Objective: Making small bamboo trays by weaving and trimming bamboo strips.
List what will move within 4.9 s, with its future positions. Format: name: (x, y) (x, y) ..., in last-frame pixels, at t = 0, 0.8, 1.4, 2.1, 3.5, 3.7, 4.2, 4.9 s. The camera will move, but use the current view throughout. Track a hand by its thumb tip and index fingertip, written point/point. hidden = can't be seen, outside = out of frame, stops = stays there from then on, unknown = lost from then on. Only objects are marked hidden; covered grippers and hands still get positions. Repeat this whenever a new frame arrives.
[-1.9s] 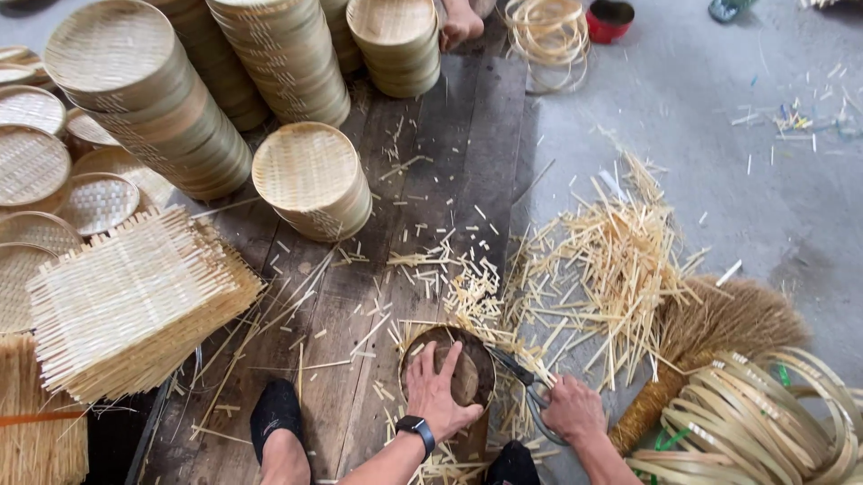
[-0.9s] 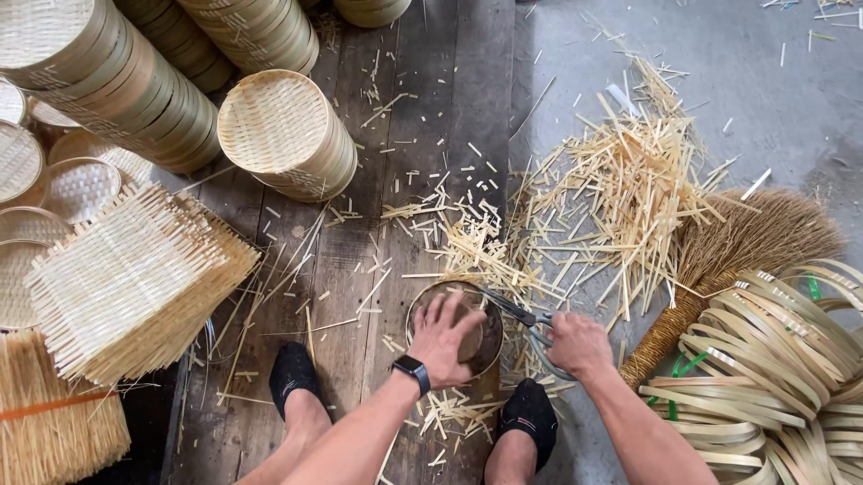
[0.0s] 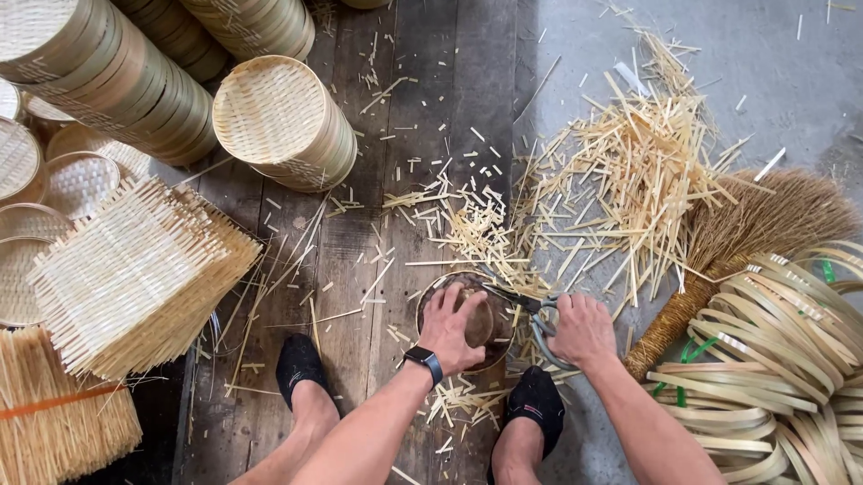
metal scissors: (534, 309) (576, 294) (588, 294) stops
round dark wooden mold: (464, 318) (461, 320) (471, 324) (467, 338) (509, 323) (532, 327) (464, 337) (465, 343)
round woven bamboo tray: (464, 319) (461, 322) (469, 331) (467, 339) (433, 314) (428, 311) (416, 233) (275, 110)
left hand: (480, 351)/(482, 294) (468, 296)/(448, 262) (481, 278)/(474, 279) (425, 323)/(419, 321) (387, 276)/(390, 304) (391, 279)/(386, 281) (388, 292)/(401, 278) (262, 172)/(270, 161)
right hand: (548, 327)/(565, 308) (570, 327)/(595, 318) (507, 323)/(510, 328) (509, 346)/(508, 354) (539, 337)/(524, 322) (571, 339)/(545, 330) (505, 356)/(501, 339) (521, 351)/(512, 355)

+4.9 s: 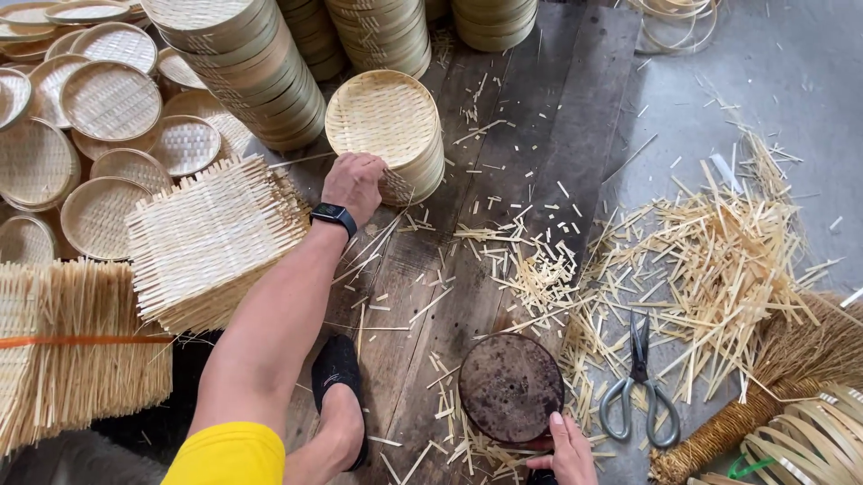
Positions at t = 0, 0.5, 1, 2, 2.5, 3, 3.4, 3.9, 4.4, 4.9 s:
round dark wooden mold: (511, 387) (509, 383) (501, 367) (506, 356) (487, 389) hidden hidden hidden hidden hidden
woven bamboo mat: (213, 233) (213, 233) (217, 235) (234, 240) (475, 294) (506, 356) (508, 351) (526, 361) stops
left hand: (371, 176)/(382, 167) (371, 181)/(373, 156) (245, 284)/(227, 264) (244, 280)/(238, 247) (422, 340)/(463, 328) (456, 343)/(441, 321) (459, 339)/(452, 329) (446, 311)/(419, 280) (454, 300)/(438, 270) outside
right hand: (557, 412)/(544, 412) (537, 409)/(535, 406) (521, 395)/(514, 389) (540, 399)/(526, 405) (604, 381)/(567, 371) (557, 377)/(564, 365) (556, 373)/(567, 362) outside outside outside

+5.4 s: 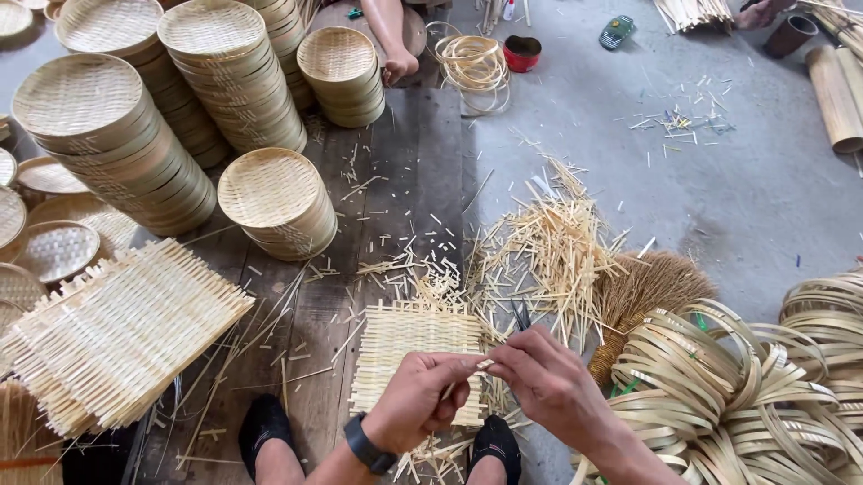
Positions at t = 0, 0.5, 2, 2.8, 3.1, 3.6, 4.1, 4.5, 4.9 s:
woven bamboo mat: (415, 358) (415, 358) (415, 358) (415, 358) (415, 358) (415, 358) (415, 358) (421, 325) (422, 325)
bamboo rim hoop: (483, 366) (458, 366) (421, 356) (417, 360) (415, 356) (420, 360) (416, 360) (421, 344) (420, 342)
left hand: (468, 355)/(488, 362) (441, 320)/(450, 387) (362, 312)/(373, 321) (372, 353)/(369, 350) (372, 350)/(365, 343) (374, 358)/(367, 351) (370, 357)/(364, 353) (401, 317)/(396, 308) (414, 300)/(416, 298)
right hand: (492, 373)/(493, 355) (459, 381)/(455, 377) (475, 341)/(472, 335) (458, 357)/(464, 353) (457, 353)/(462, 351) (462, 355)/(469, 351) (458, 355)/(466, 350) (401, 377)/(411, 326) (394, 377)/(389, 337)

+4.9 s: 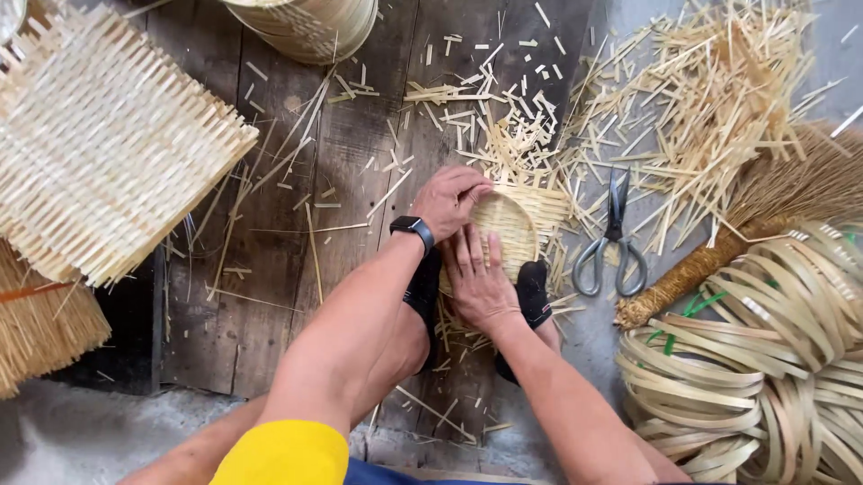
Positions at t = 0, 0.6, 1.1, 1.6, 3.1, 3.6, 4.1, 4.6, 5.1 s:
metal scissors: (614, 236) (614, 236) (614, 236) (614, 236) (539, 301) (555, 270) (564, 265) stops
round dark wooden mold: hidden hidden hidden hidden (474, 262) (484, 260) (489, 273) (486, 270) (486, 266)
woven bamboo mat: (496, 242) (477, 250) (468, 255) (484, 275) (475, 267) (488, 267) (492, 275) (487, 270) (487, 268)
bamboo rim hoop: (485, 249) (476, 252) (466, 258) (481, 269) (472, 264) (484, 263) (489, 274) (486, 271) (486, 267)
left hand: (485, 190)/(487, 186) (479, 189)/(479, 187) (469, 195)/(464, 200) (487, 253)/(492, 214) (497, 290)/(476, 226) (509, 294)/(500, 233) (494, 312)/(510, 250) (475, 310)/(525, 267) (502, 292)/(511, 237)
right hand: (447, 286)/(446, 241) (500, 197)/(498, 191) (494, 197)/(493, 216) (705, 286)/(711, 298) (513, 313)/(525, 335) (543, 291)/(579, 279) (569, 279)/(585, 272) stops

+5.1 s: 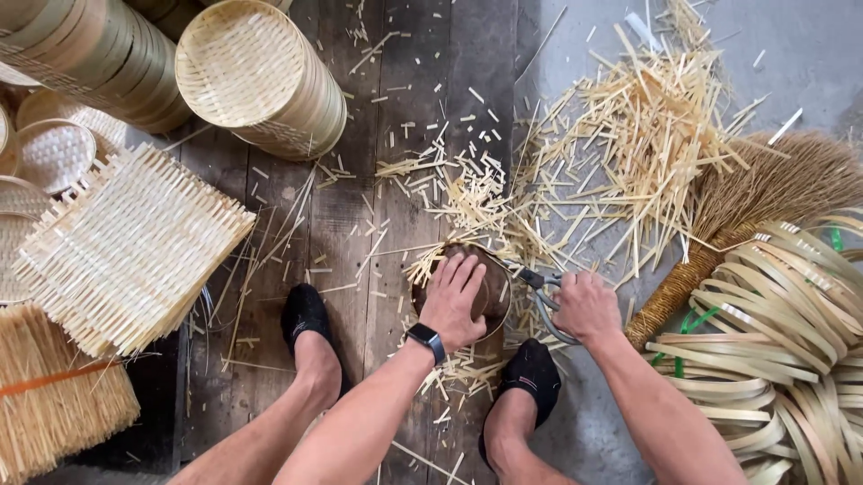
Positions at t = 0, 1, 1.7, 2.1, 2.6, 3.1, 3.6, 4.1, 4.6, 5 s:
metal scissors: (539, 283) (540, 284) (537, 278) (541, 284) (540, 279) (540, 284) (567, 269) (597, 255) stops
round dark wooden mold: (462, 291) (458, 292) (463, 292) (456, 288) (455, 286) (455, 289) (456, 291) (463, 300) (467, 307) (462, 309)
left hand: (483, 315)/(481, 262) (476, 329)/(478, 269) (475, 323)/(471, 259) (486, 319)/(457, 253) (487, 316)/(464, 253) (477, 323)/(474, 262) (472, 334)/(482, 276) (464, 247)/(453, 238) (472, 258)/(464, 257) (422, 283)/(420, 280)
right hand: (556, 292)/(573, 287) (558, 294)/(570, 287) (546, 298)/(566, 274) (560, 298)/(571, 289) (553, 288)/(570, 281) (547, 295)/(570, 288) (570, 286)/(590, 290) (504, 293)/(507, 286) (506, 294)/(509, 294) (506, 315)/(503, 318)

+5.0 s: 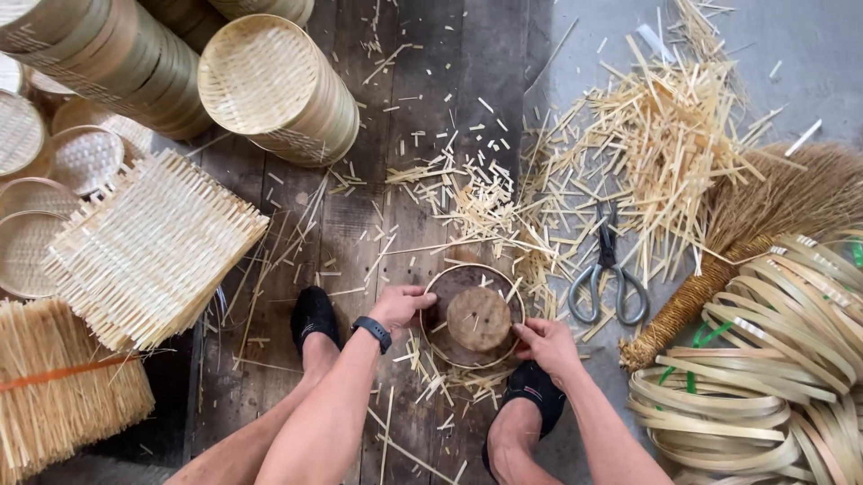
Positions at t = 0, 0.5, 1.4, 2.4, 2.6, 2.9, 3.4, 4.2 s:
round dark wooden mold: (472, 317) (471, 300) (475, 308) (506, 315) (502, 324) (520, 337) (485, 315) (473, 296)
woven bamboo mat: hidden hidden (467, 299) (411, 263) (409, 264) (427, 238) (260, 92) (264, 64)
bamboo rim hoop: (472, 317) (471, 302) (470, 301) (411, 263) (409, 264) (427, 238) (260, 92) (264, 64)
left hand: (432, 290)/(431, 287) (433, 309)/(439, 310) (440, 287)/(451, 279) (386, 294)/(394, 288) (401, 316)/(398, 270) (397, 293)/(415, 276) (278, 150)/(290, 141) (286, 255)/(268, 212)
right hand: (516, 324)/(513, 327) (515, 327)/(508, 331) (466, 348)/(501, 295) (535, 335)/(527, 319) (540, 339)/(528, 328) (551, 343)/(548, 343) (519, 348)/(516, 357) (503, 335)/(498, 340)

